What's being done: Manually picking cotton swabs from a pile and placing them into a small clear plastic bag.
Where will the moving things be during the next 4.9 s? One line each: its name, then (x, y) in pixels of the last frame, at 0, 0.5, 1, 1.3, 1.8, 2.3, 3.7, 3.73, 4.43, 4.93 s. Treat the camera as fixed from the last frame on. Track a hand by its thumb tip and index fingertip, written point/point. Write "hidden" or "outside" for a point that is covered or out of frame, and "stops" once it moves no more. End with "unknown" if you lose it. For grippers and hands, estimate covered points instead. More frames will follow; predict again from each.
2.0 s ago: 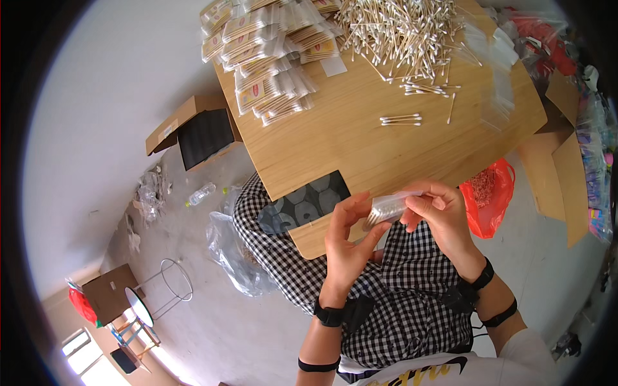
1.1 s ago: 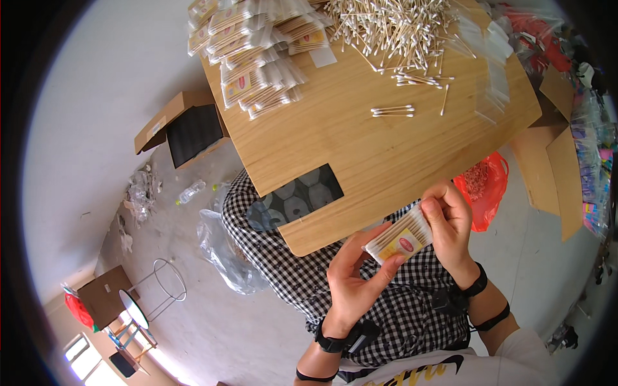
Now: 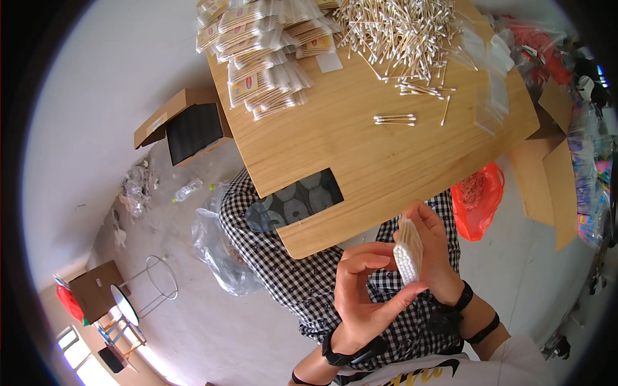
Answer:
small clear bag of cotton swabs: (408, 251) (403, 250) (395, 247) (391, 244) (404, 259) (399, 269) (407, 267) (407, 266) (412, 295) (413, 294)
left hand: (426, 289)/(380, 259) (398, 272)/(365, 238) (386, 265)/(382, 245) (384, 255)/(365, 238) (397, 272)/(384, 251) (393, 284)/(396, 259) (404, 285)/(396, 258) (403, 286)/(395, 258) (382, 300)/(377, 293) (385, 300)/(377, 294)
right hand: (415, 209)/(407, 221) (404, 213)/(393, 222) (413, 213)/(396, 225) (424, 238)/(416, 224) (434, 234)/(435, 232) (428, 256)/(433, 248) (436, 243)/(438, 238) (435, 242)/(438, 238) (421, 343)/(435, 330) (424, 341)/(438, 326)

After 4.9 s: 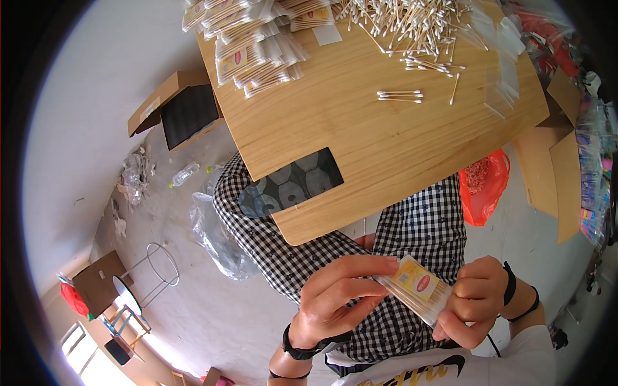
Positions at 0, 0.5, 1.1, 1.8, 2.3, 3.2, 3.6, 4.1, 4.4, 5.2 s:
small clear bag of cotton swabs: (417, 289) (415, 285) (414, 289) (420, 280) (422, 278) (411, 291) (408, 309) (414, 302) (425, 291) (424, 276)
left hand: (386, 293)/(379, 288) (381, 280)/(383, 278) (386, 281)/(381, 275) (395, 293)/(388, 278) (385, 288)/(395, 272) (394, 287)/(410, 262) (402, 303)/(413, 261) (409, 293)/(404, 254) (398, 303)/(400, 271) (381, 288)/(387, 267)
right hand: (426, 338)/(442, 324) (409, 337)/(421, 332) (407, 339)/(420, 334) (434, 275)/(449, 259) (445, 251)/(448, 249) (409, 284)/(413, 273) (412, 294)/(418, 283) (426, 278)/(434, 269) (442, 262)/(449, 253) (449, 252)/(456, 244)

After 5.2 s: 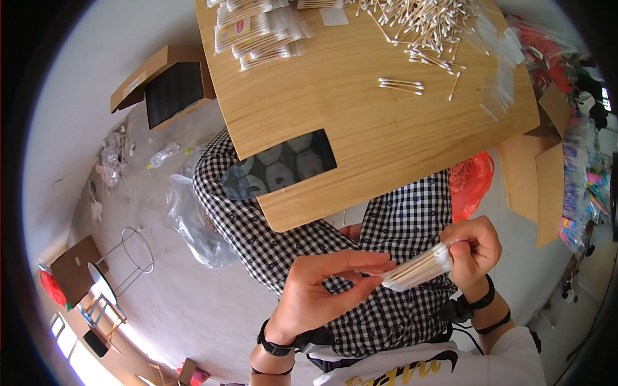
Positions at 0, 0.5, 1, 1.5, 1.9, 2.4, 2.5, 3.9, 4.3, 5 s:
small clear bag of cotton swabs: (418, 269) (410, 289) (399, 277) (366, 248) (374, 249) (372, 258) (371, 257) (380, 262) stops
left hand: (373, 281)/(380, 259) (381, 294)/(389, 266) (367, 278)/(378, 260) (356, 280)/(365, 280) (368, 279)/(380, 279) (374, 261)/(364, 215) (365, 238)/(375, 229) (378, 244)/(383, 239) (369, 234)/(379, 235) (370, 230)/(387, 240)
right hand: (443, 245)/(449, 237) (421, 319)/(445, 302) (413, 301)/(427, 298) (448, 239)/(430, 226) (406, 217)/(396, 224) (390, 249)/(390, 246) (392, 243)/(392, 233) (401, 270)/(411, 258) (404, 265)/(408, 252) (408, 265)/(409, 255)

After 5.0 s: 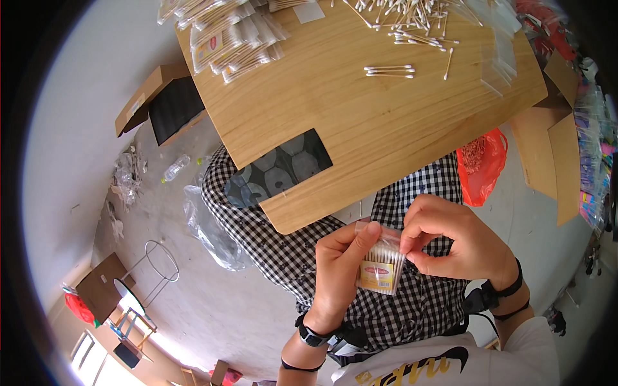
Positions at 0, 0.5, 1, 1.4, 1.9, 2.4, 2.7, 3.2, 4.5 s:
small clear bag of cotton swabs: (381, 262) (382, 265) (383, 265) (379, 259) (374, 205) (359, 166) (365, 164) (361, 167) (370, 162)
left hand: (370, 226)/(390, 234) (373, 219)/(392, 232) (374, 220)/(393, 235) (367, 225)/(384, 229) (377, 223)/(369, 196) (363, 188)/(363, 173) (362, 182)/(359, 171) stops
right hand: (412, 260)/(410, 250) (407, 260)/(411, 247) (405, 262)/(411, 248) (406, 256)/(408, 243) (388, 208)/(384, 199) (385, 169)/(381, 168) (386, 170)/(382, 167) (375, 169)/(368, 156) (391, 171)/(388, 168)

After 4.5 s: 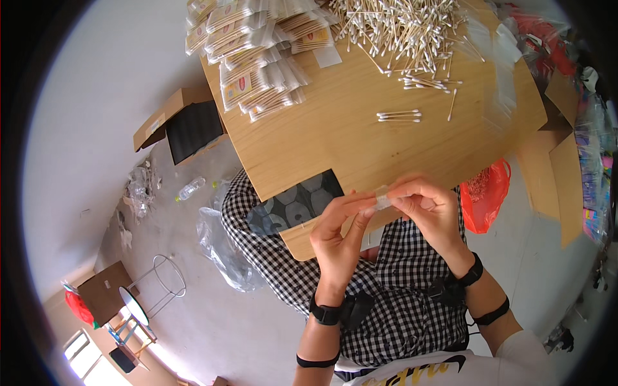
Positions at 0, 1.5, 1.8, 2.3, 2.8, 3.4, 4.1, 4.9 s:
small clear bag of cotton swabs: (379, 200) (381, 187) (384, 182) (383, 181) (378, 197) (376, 194) stops
left hand: (372, 217)/(370, 204) (351, 207)/(347, 194) (384, 211)/(375, 174) (419, 217)/(384, 168) (382, 210)/(372, 177) (375, 212)/(374, 198) (374, 204)/(368, 193) (367, 209)/(366, 193)
right hand: (396, 208)/(394, 206) (376, 146)/(378, 111) (401, 133)/(411, 99) (435, 171)/(441, 149) (405, 198)/(408, 170) (391, 202)/(387, 199) (384, 200)/(382, 188) (387, 198)/(383, 191)

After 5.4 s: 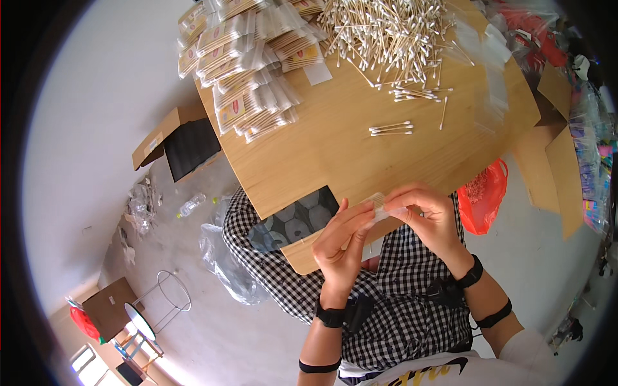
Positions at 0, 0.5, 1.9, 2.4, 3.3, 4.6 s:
small clear bag of cotton swabs: (376, 208) (378, 262) (434, 317) (428, 334) (401, 319) (395, 321)
left hand: (371, 225)/(372, 218) (381, 283)/(369, 256) (410, 326)/(404, 314) (406, 329)/(403, 322) (382, 333)/(366, 316) (378, 329)/(356, 328)
right hand: (393, 215)/(391, 213) (410, 254)/(407, 248) (394, 290)/(396, 304) (384, 298)/(381, 304) (440, 296)/(434, 292) (428, 324)/(433, 310)

